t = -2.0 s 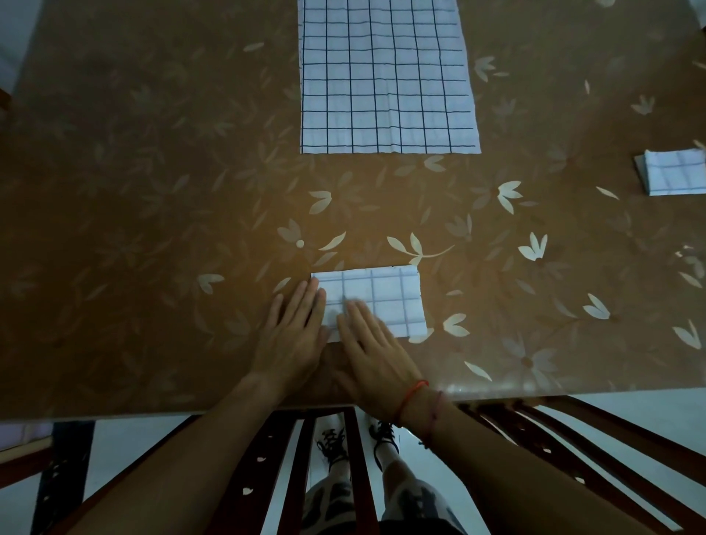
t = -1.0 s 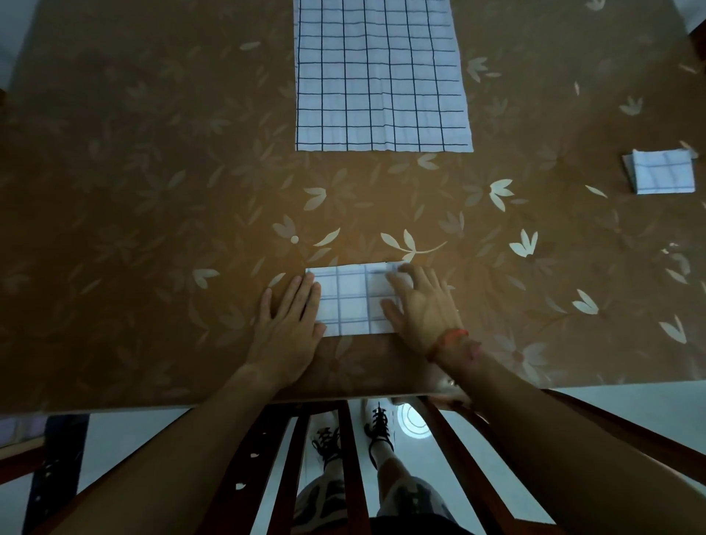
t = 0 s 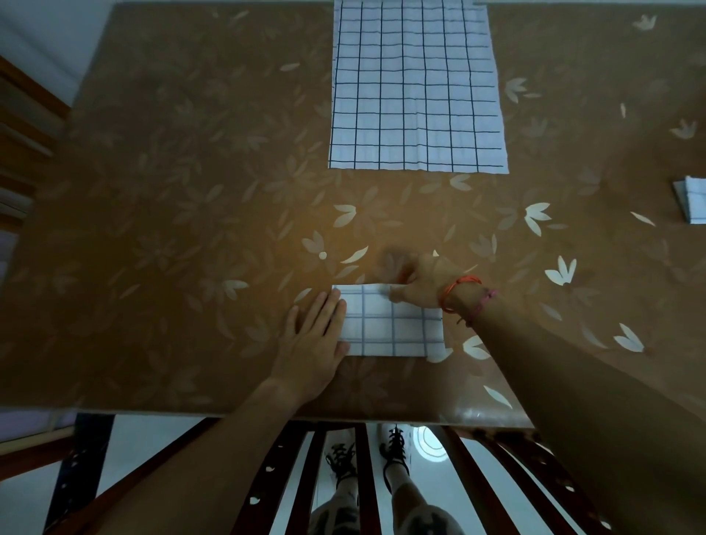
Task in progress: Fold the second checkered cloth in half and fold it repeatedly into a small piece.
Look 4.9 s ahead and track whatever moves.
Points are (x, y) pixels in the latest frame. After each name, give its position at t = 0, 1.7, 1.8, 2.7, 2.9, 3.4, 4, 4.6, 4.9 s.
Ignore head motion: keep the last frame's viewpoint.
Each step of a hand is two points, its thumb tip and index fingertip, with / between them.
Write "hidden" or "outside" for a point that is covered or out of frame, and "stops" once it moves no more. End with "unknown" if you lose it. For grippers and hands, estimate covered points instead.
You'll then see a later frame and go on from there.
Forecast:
white checkered cloth: (387, 320) hidden (393, 347) (392, 329) stops

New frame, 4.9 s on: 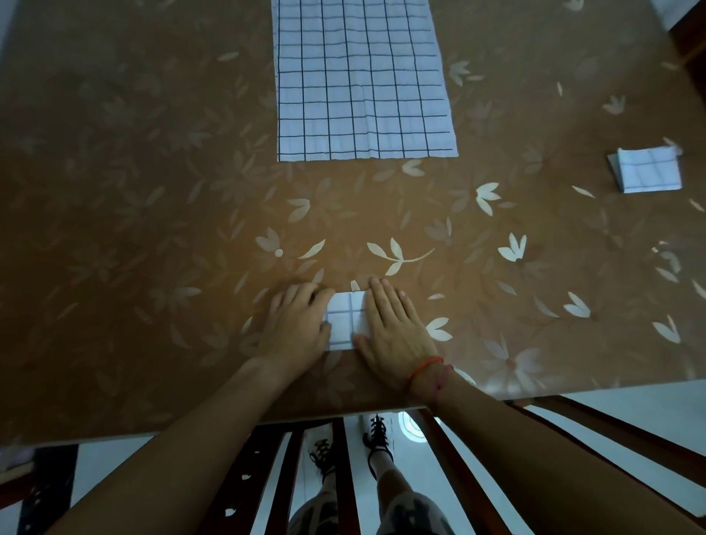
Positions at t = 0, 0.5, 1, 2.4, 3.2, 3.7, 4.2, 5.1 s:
white checkered cloth: (352, 320) (358, 323) (404, 287) (443, 289) stops
left hand: (326, 320)/(331, 291) (329, 305)/(339, 303) (385, 285)/(367, 254) (416, 289)/(413, 288) (417, 282)/(415, 283) (421, 295)/(415, 263) (423, 313)/(413, 276) (413, 283)/(413, 285)
right hand: (357, 332)/(374, 295) (394, 298)/(405, 317) (424, 304)/(431, 295) unknown

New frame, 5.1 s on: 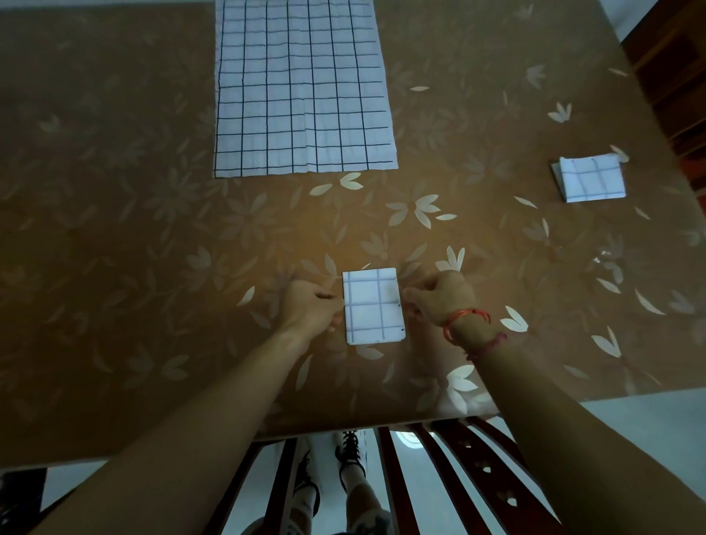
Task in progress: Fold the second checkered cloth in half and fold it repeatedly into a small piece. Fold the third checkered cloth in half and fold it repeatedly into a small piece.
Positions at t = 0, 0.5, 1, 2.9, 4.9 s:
white checkered cloth: (300, 82) (300, 82) (300, 82) (300, 82) (182, 186)
left hand: (341, 301)/(341, 302) (347, 311)/(347, 311) (345, 308)/(347, 308) (270, 186)/(259, 165) (91, 296)/(103, 267)

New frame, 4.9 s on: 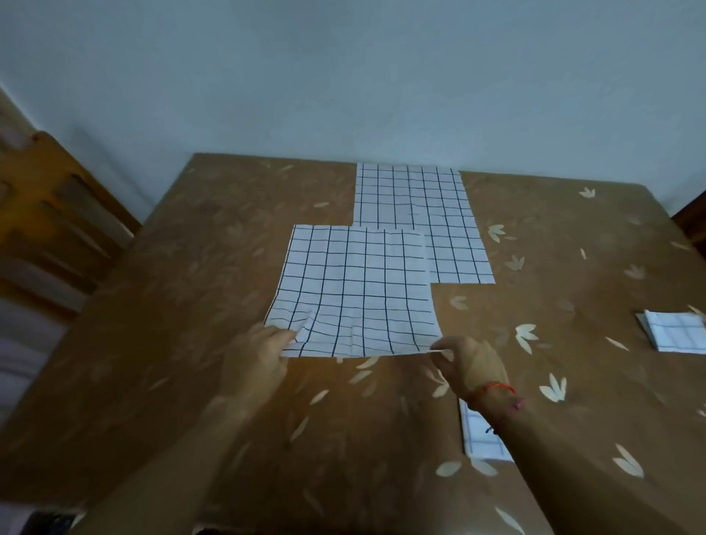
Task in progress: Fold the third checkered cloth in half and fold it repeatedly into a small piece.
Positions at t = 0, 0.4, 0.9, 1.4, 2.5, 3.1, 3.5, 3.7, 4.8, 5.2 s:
white checkered cloth: (356, 292) (346, 351) (321, 443) (323, 416) (323, 418) (323, 418) (323, 418) (323, 417) (311, 423) (336, 430)
left hand: (277, 366)/(293, 344) (236, 433)/(244, 424) (211, 448)/(195, 467) (232, 371)/(215, 387) outside/(307, 482) outside/(229, 500) (292, 515)/(283, 472) (310, 505)/(304, 462) (367, 500)/(348, 441) (345, 503)/(369, 457)
right hand: (433, 363)/(436, 355) (443, 436)/(456, 428) (440, 445)/(451, 452) (414, 424)/(426, 420) outside/(321, 490) (394, 529)/(425, 476) (413, 461)/(427, 439) (419, 444)/(431, 435) (385, 464)/(391, 475) (438, 445)/(445, 425)

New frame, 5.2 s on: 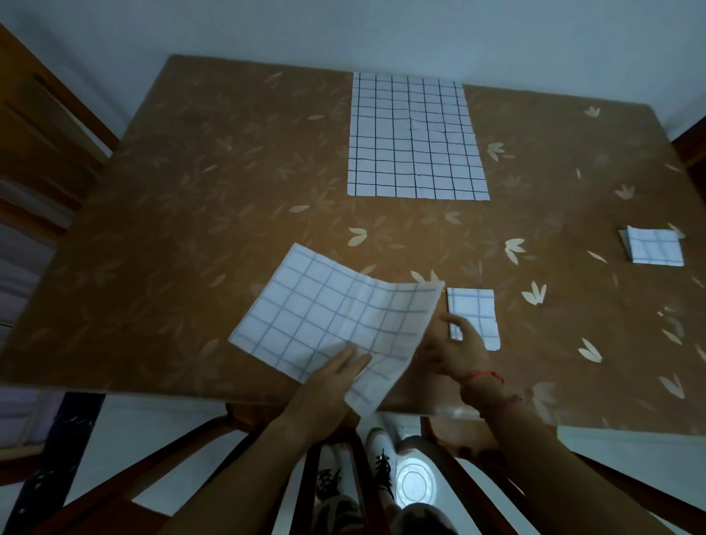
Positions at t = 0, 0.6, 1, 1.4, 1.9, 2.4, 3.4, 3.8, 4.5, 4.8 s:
white checkered cloth: (336, 323) (325, 343) (329, 352) (331, 343) (329, 339) stops
left hand: (345, 379)/(366, 343) (302, 396)/(311, 374) (281, 409)/(283, 382) (269, 365)/(264, 384) (275, 364)/(264, 345) (283, 377)/(282, 348) (285, 383)/(271, 351) stops
right hand: (429, 333)/(435, 318) (470, 427)/(454, 411) unknown

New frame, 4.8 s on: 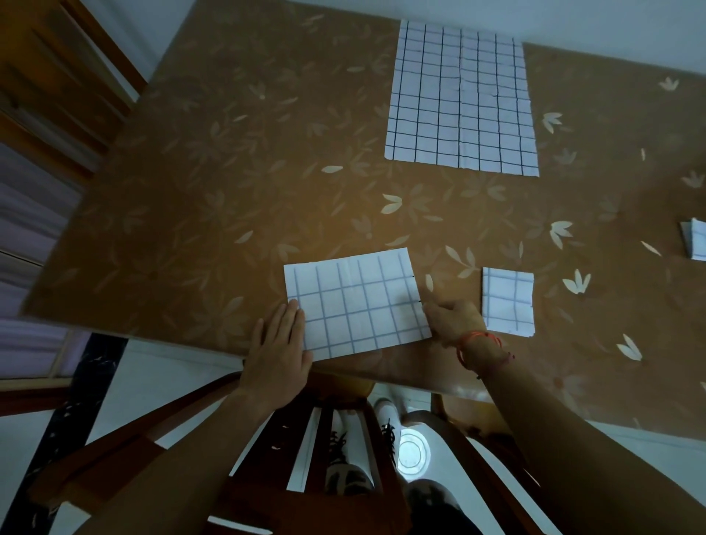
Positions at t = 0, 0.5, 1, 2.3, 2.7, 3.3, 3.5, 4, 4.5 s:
white checkered cloth: (356, 303) (357, 304) (356, 303) (383, 300) (377, 314) (373, 291) (375, 287) stops
left hand: (308, 349)/(297, 315) (307, 349)/(298, 313) (307, 348)/(299, 310) (345, 342)/(358, 312) (331, 341)/(349, 312) (330, 311)/(328, 310) (325, 299)/(325, 301) (329, 301)/(330, 288) (330, 303)/(329, 275)
right hand: (424, 303)/(425, 321) (413, 299)/(421, 306) (404, 291)/(416, 299) (406, 354)/(418, 317) unknown

